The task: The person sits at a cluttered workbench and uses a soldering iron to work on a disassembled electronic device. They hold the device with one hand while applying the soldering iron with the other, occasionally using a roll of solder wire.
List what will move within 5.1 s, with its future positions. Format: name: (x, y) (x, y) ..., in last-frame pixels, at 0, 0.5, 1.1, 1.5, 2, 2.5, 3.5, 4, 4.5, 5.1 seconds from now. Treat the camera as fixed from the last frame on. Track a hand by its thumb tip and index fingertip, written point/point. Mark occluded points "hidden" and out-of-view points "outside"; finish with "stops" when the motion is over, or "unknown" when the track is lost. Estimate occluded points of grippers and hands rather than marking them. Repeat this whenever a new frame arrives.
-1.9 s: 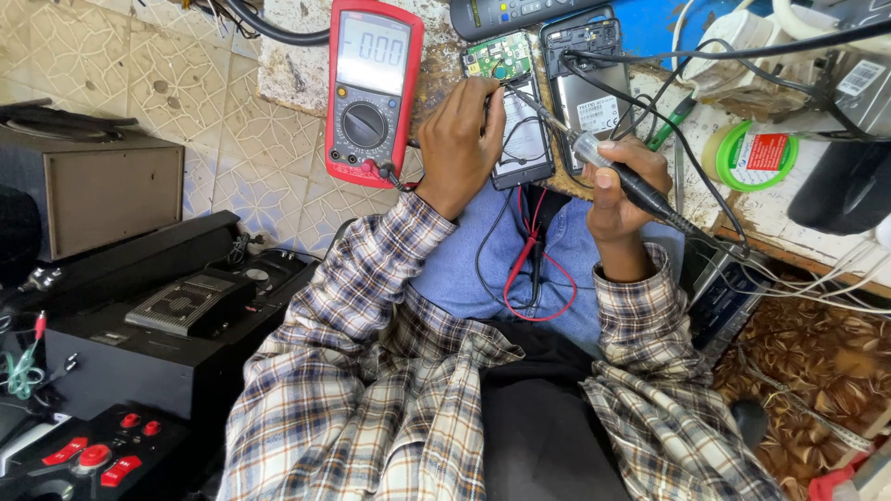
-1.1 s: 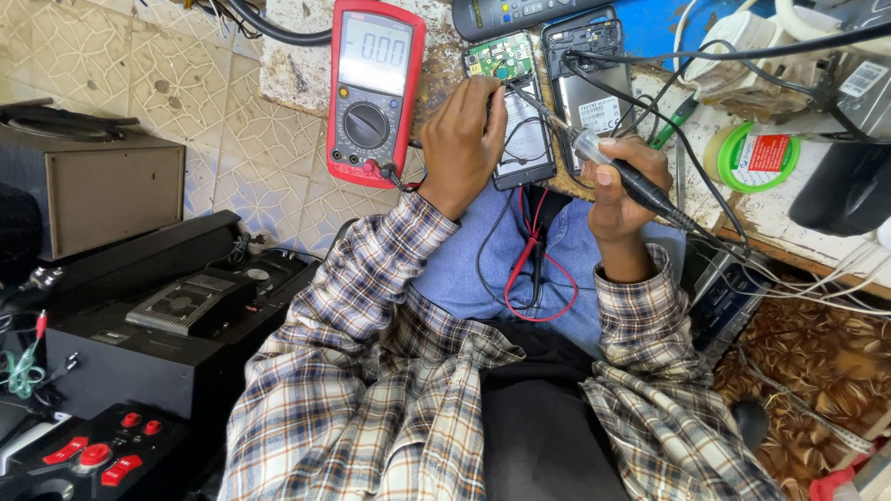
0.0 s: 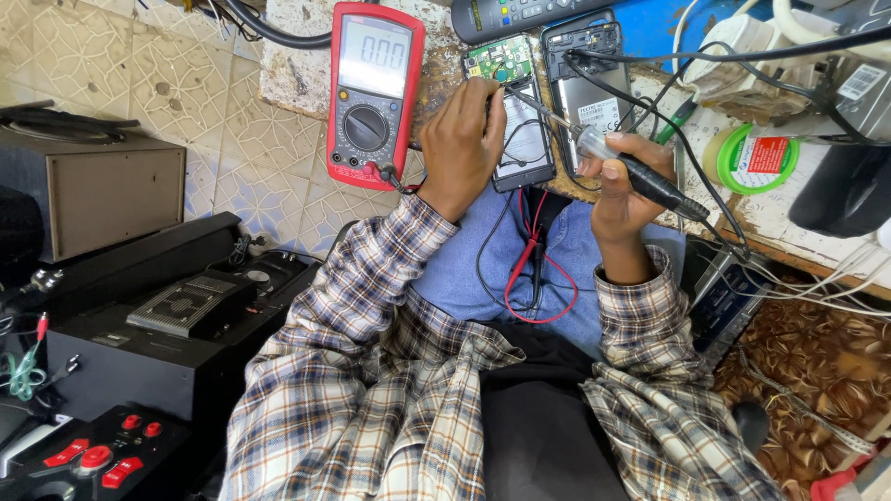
soldering iron with black handle: (618, 159) (618, 157) (622, 150) (623, 151) (629, 159) (638, 166) stops
left hand: (496, 92)/(495, 98) (496, 91)/(495, 98) (496, 91)/(495, 99) (496, 90)/(495, 96) (497, 90)/(494, 98) (497, 90)/(494, 96) (474, 95)/(479, 79) (521, 109)/(526, 82) (517, 130)/(531, 115) (490, 110)/(484, 106)
right hand: (613, 166)/(615, 143) (614, 164)/(615, 143) (616, 158)/(619, 132) (618, 159)/(619, 132) (627, 165)/(627, 142) (638, 176)/(639, 149) (644, 180)/(644, 151) (643, 180)/(647, 151) (646, 185)/(643, 151) (647, 186)/(647, 154)

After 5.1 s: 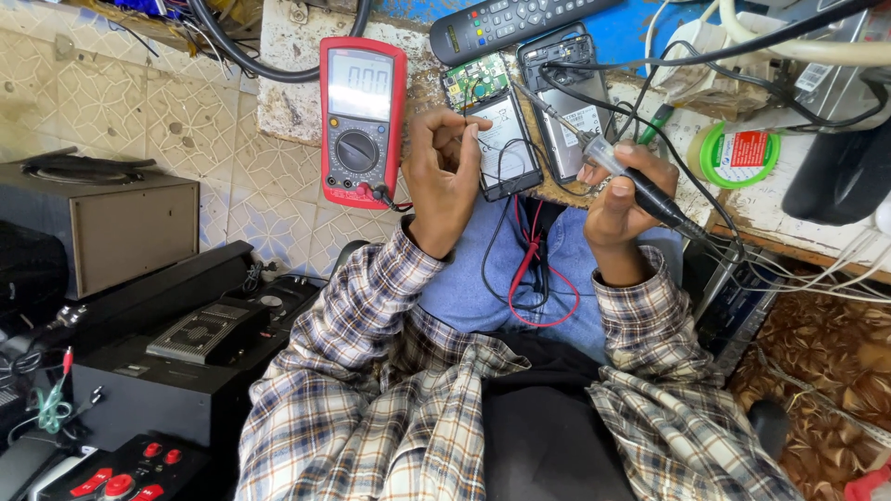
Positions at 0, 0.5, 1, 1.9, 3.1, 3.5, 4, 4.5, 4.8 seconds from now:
soldering iron with black handle: (622, 171) (626, 169) (627, 171) (627, 171) (623, 169) (614, 167) (612, 158) (618, 150) (621, 146)
left hand: (469, 126)/(463, 123) (485, 124)/(492, 113) (498, 134)/(501, 134) (499, 124)/(495, 125) (490, 101)/(492, 90) (487, 102)/(487, 93) (488, 101)/(485, 102) stops
right hand: (629, 188)/(627, 157) (630, 187)/(629, 155) (626, 184)/(631, 156) (625, 184)/(629, 155) (624, 182)/(625, 157) (612, 176)/(611, 150) (607, 163)/(607, 143) (613, 153)/(611, 135) (614, 142)/(616, 131)

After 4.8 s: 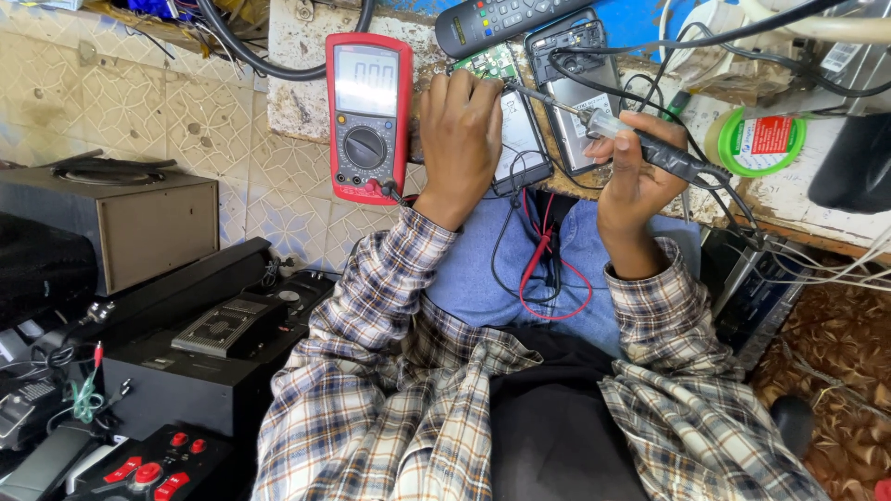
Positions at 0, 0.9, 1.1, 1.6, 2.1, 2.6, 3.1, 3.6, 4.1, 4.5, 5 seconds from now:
soldering iron with black handle: (633, 136) (634, 136) (633, 136) (634, 134) (633, 137) (641, 146) (648, 157) (643, 157) (642, 159) (636, 162) (547, 106)
right hand: (626, 133)/(628, 121) (629, 133)/(631, 119) (630, 134)/(631, 120) (630, 133)/(635, 122) (624, 136)/(632, 123) (642, 144)/(641, 127) (649, 163)/(647, 136) (641, 168)/(642, 138) (639, 170)/(642, 142) (631, 170)/(636, 146) (533, 113)/(539, 83)

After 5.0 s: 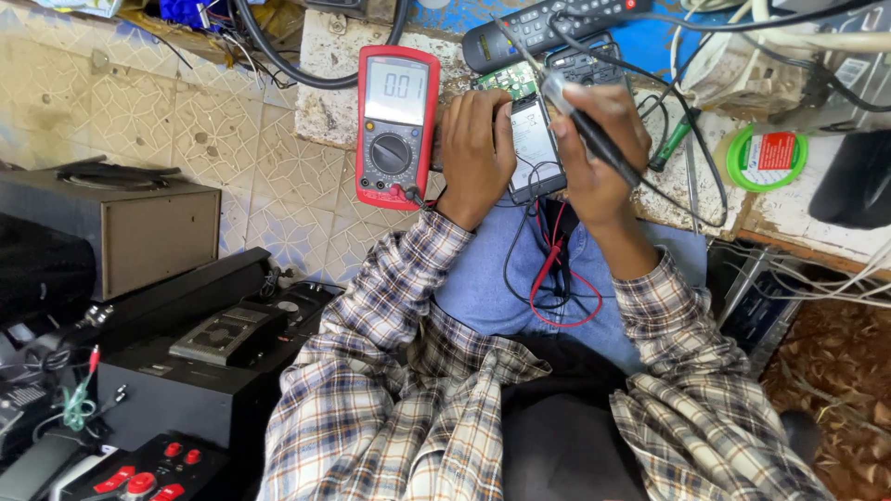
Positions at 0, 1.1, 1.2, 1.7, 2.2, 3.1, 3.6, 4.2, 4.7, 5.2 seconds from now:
soldering iron with black handle: (575, 116) (525, 63) (525, 63) (525, 64) (606, 99) (675, 146) (664, 141) (653, 132) stops
right hand: (562, 122)/(568, 94) (514, 69)/(511, 38) (513, 70)/(512, 39) (511, 71)/(510, 39) (597, 108)/(597, 83) (671, 146)/(668, 130) (661, 139)/(660, 125) (644, 132)/(644, 118) stops

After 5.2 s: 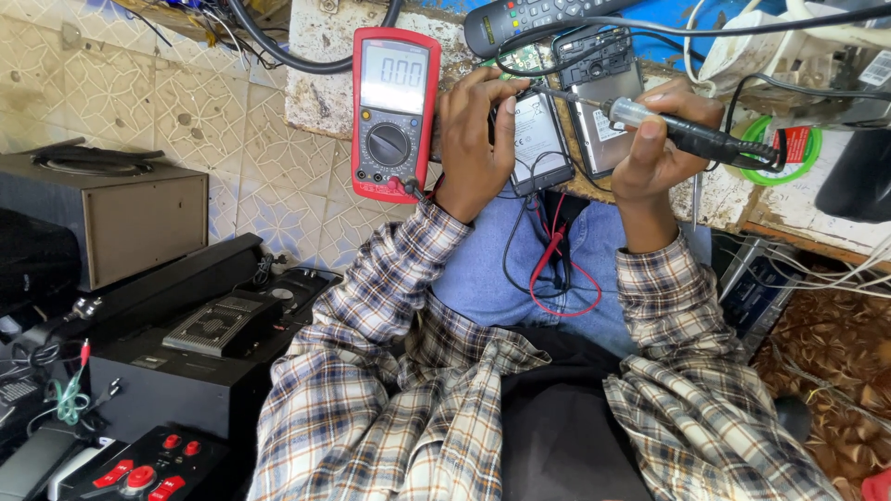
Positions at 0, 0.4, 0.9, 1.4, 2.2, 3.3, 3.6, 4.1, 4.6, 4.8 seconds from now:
right hand: (654, 124)/(654, 108) (654, 122)/(656, 106) (655, 124)/(657, 108) (659, 120)/(656, 106) (664, 113)/(660, 100) (663, 137)/(669, 115) (661, 131)/(666, 112) (657, 118)/(661, 103) stops

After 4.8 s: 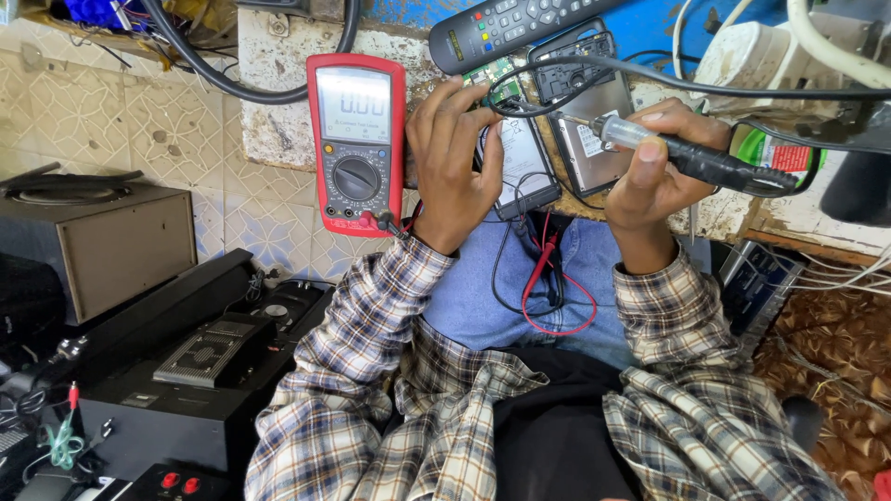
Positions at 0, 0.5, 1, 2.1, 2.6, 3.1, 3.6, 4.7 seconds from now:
soldering iron with black handle: (657, 145) (672, 161) (675, 162) (704, 196) (709, 196) (552, 238) (538, 235) (545, 212)
roll of solder wire: hidden hidden hidden hidden hidden (446, 264) (461, 238) (512, 277)
left hand: (492, 124)/(495, 121) (503, 131)/(507, 130) (499, 129)/(503, 124) (433, 26)/outside (393, 41)/(384, 53) (476, 248)/(413, 228) (497, 244)/(456, 213) (549, 270)/(516, 240)
right hand: (652, 143)/(652, 123) (672, 158)/(670, 138) (675, 159)/(674, 140) (714, 201)/(690, 168) (706, 215)/(686, 168) (536, 248)/(524, 235) (512, 256)/(498, 245) (533, 217)/(518, 213)

